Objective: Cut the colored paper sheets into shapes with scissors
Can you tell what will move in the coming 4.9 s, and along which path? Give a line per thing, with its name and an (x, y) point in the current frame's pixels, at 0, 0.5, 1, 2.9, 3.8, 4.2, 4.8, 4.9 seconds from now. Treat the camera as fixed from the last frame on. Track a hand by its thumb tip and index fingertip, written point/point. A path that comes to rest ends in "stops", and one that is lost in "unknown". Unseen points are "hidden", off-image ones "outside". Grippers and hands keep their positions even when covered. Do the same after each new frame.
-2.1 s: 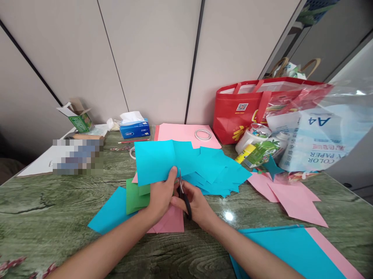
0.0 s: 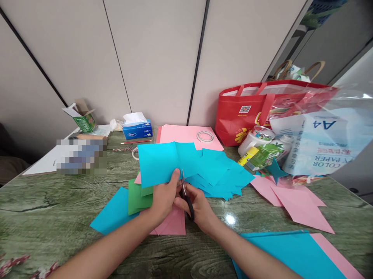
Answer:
left hand: (178, 171)/(179, 179) (177, 171)/(177, 178) (176, 169)/(175, 174) stops

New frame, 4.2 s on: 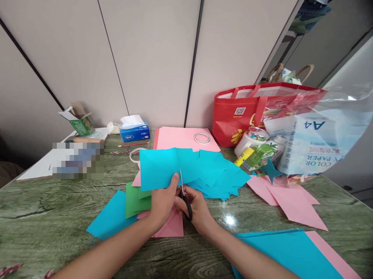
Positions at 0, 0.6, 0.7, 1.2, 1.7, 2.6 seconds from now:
blue paper sheet: (164, 168) (165, 169) (165, 169) (165, 169) (165, 169) (153, 153)
left hand: (177, 174)/(174, 177) (178, 176)/(174, 174) (178, 176)/(174, 174) (178, 176)/(174, 176) (179, 175)/(175, 176) (168, 163)/(164, 170)

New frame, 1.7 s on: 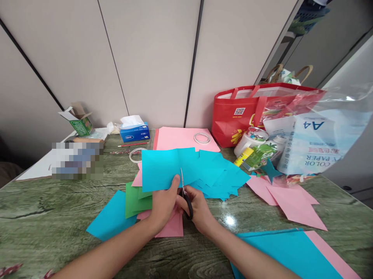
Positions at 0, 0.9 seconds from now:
blue paper sheet: (165, 169) (153, 153)
left hand: (178, 175)/(175, 176) (167, 163)/(164, 170)

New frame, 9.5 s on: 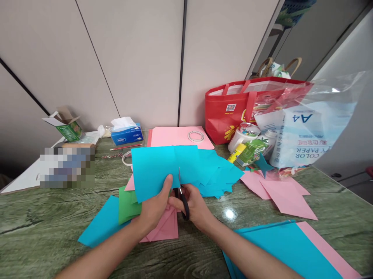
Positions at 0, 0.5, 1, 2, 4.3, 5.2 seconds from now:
right hand: (167, 202)/(170, 193) (168, 202)/(172, 194) (167, 201)/(173, 195) (168, 201)/(173, 196) (169, 197)/(174, 204) (169, 197)/(176, 205)

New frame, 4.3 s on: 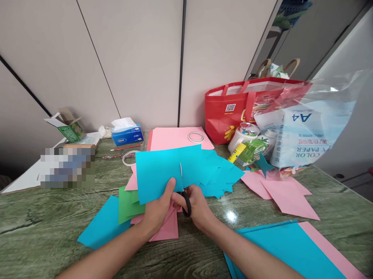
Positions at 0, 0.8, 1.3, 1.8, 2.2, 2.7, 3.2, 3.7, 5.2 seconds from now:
black-handled scissors: (184, 192) (184, 192) (184, 192) (184, 191) (184, 188) (185, 186) (194, 180) hidden (196, 175)
blue paper sheet: (164, 172) (166, 172) (166, 172) (162, 171) (159, 170) (156, 165) (175, 170) hidden (206, 163)
creased blue paper square: hidden hidden hidden hidden (194, 164) (194, 164) (194, 164) (173, 163) (169, 172)
right hand: (168, 195)/(174, 203) (169, 195)/(175, 204) (170, 195)/(179, 205) (170, 194)/(181, 204) (171, 191)/(178, 192) (174, 189)/(176, 185) (182, 180)/(188, 176) unknown

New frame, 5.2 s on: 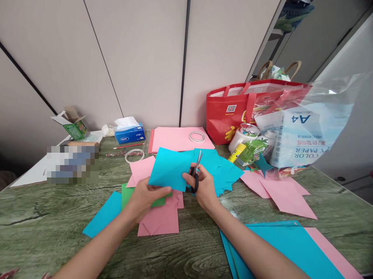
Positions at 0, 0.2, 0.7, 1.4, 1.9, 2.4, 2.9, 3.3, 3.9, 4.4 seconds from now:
black-handled scissors: (196, 172) (190, 176) (194, 173) (177, 193) stops
creased blue paper square: (170, 169) (165, 180) (161, 174) (143, 164) (144, 165) (143, 165) (144, 166) (147, 166) stops
left hand: (171, 186)/(170, 180) (161, 183)/(163, 176) (157, 180)/(158, 181) (145, 177)/(147, 181) (148, 178)/(149, 183) (147, 178)/(150, 184) (148, 176)/(150, 184) (151, 177)/(152, 185) (151, 177)/(152, 187) (152, 179)/(153, 188)
right hand: (183, 175)/(189, 168) (179, 181)/(183, 170) (183, 176)/(186, 170) (165, 204)/(169, 193) (165, 204)/(169, 193) (166, 201)/(170, 196) (166, 200)/(172, 199) (165, 202)/(170, 193) (165, 199)/(172, 198) (165, 202)/(169, 193)

